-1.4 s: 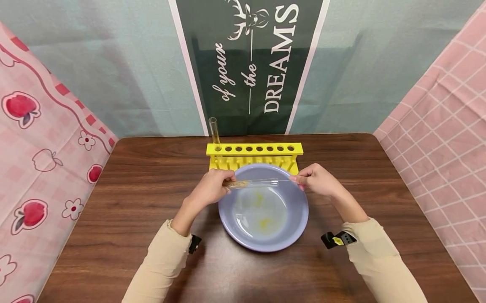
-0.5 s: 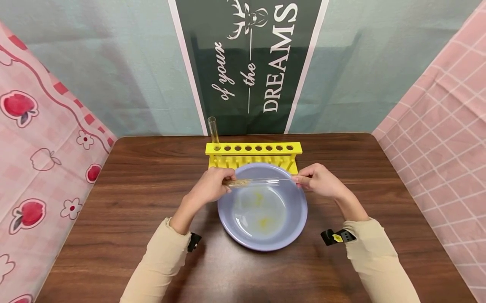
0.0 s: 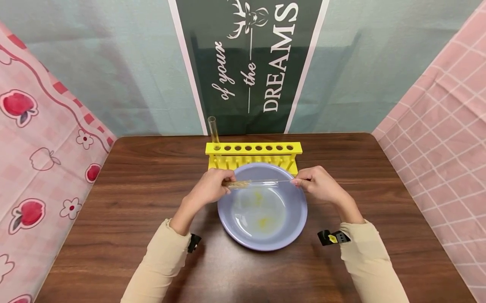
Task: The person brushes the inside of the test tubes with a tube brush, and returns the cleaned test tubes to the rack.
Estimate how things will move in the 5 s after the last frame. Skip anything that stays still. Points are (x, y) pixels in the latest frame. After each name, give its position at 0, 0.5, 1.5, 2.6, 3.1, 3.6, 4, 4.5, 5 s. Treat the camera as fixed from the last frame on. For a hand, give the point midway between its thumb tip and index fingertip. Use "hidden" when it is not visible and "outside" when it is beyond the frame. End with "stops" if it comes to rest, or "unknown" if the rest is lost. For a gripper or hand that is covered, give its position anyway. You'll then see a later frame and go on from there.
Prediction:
clear glass test tube: (248, 183) (249, 184) (248, 184) (234, 187) (232, 189) (228, 190) (227, 189) (228, 185) (231, 184)
wire-handled tube brush: (247, 183) (249, 184) (248, 184) (265, 185) (264, 186) (262, 186) (261, 184) (262, 183) (266, 180)
left hand: (236, 189) (237, 189) (235, 189) (218, 191) (219, 195) (216, 197) (215, 196) (216, 191) (217, 189)
right hand: (301, 188) (302, 186) (299, 187) (320, 186) (319, 191) (315, 189) (314, 187) (317, 186) (321, 181)

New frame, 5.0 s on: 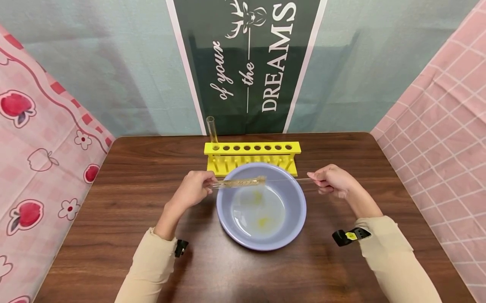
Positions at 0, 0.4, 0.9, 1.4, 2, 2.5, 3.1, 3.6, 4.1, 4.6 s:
clear glass test tube: (229, 183) (226, 185) (226, 186) (226, 186) (226, 186) (223, 186) (221, 188) (221, 189) (220, 189) (217, 189)
wire-handled tube brush: (264, 180) (264, 181) (267, 182) (269, 182) (273, 181) (273, 181) (273, 183) (276, 183) stops
left hand: (215, 189) (214, 191) (215, 193) (215, 193) (216, 192) (213, 192) (212, 194) (211, 194) (210, 195) (207, 195)
right hand: (319, 181) (321, 184) (320, 185) (325, 186) (332, 182) (328, 185) (325, 184) (334, 185) stops

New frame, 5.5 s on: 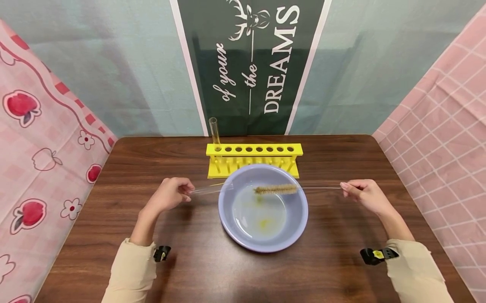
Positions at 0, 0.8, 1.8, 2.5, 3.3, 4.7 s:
clear glass test tube: (207, 189) (215, 191) (222, 195) (230, 193) (250, 197) (251, 194)
wire-handled tube brush: (295, 189) (285, 186) (281, 190) (265, 190) (243, 197) (243, 195)
left hand: (193, 196) (202, 196) (209, 199) (217, 199) (236, 202) (237, 198)
right hand: (352, 191) (341, 189) (337, 195) (319, 196) (297, 200) (299, 196)

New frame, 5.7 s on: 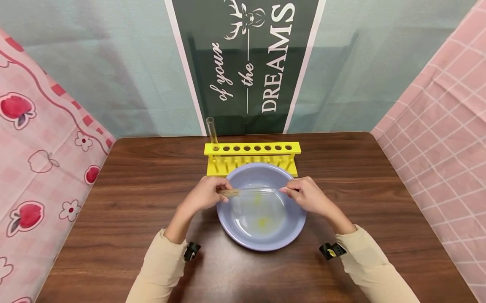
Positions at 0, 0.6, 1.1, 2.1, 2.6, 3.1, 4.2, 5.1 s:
left hand: (234, 198) (232, 195) (233, 195) (227, 193) (228, 192) (227, 188) (227, 191) (230, 191)

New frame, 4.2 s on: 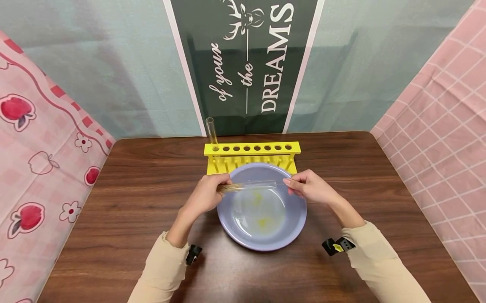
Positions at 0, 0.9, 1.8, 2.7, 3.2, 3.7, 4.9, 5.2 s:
clear glass test tube: (244, 186) (244, 187) (246, 188) (229, 186) (217, 190) (217, 192) stops
wire-handled tube brush: (241, 187) (241, 187) (243, 189) (262, 187) (273, 186) (273, 188) (279, 190) (280, 188)
left hand: (227, 191) (230, 191) (229, 192) (218, 193) (200, 197) (199, 199) (204, 197) (204, 197)

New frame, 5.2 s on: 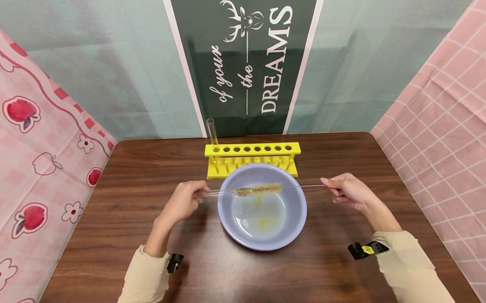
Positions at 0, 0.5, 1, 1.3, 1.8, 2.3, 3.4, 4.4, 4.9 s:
wire-handled tube brush: (279, 188) (276, 184) (276, 185) (276, 185) (278, 186) (282, 184) (282, 188) (290, 186) (287, 188)

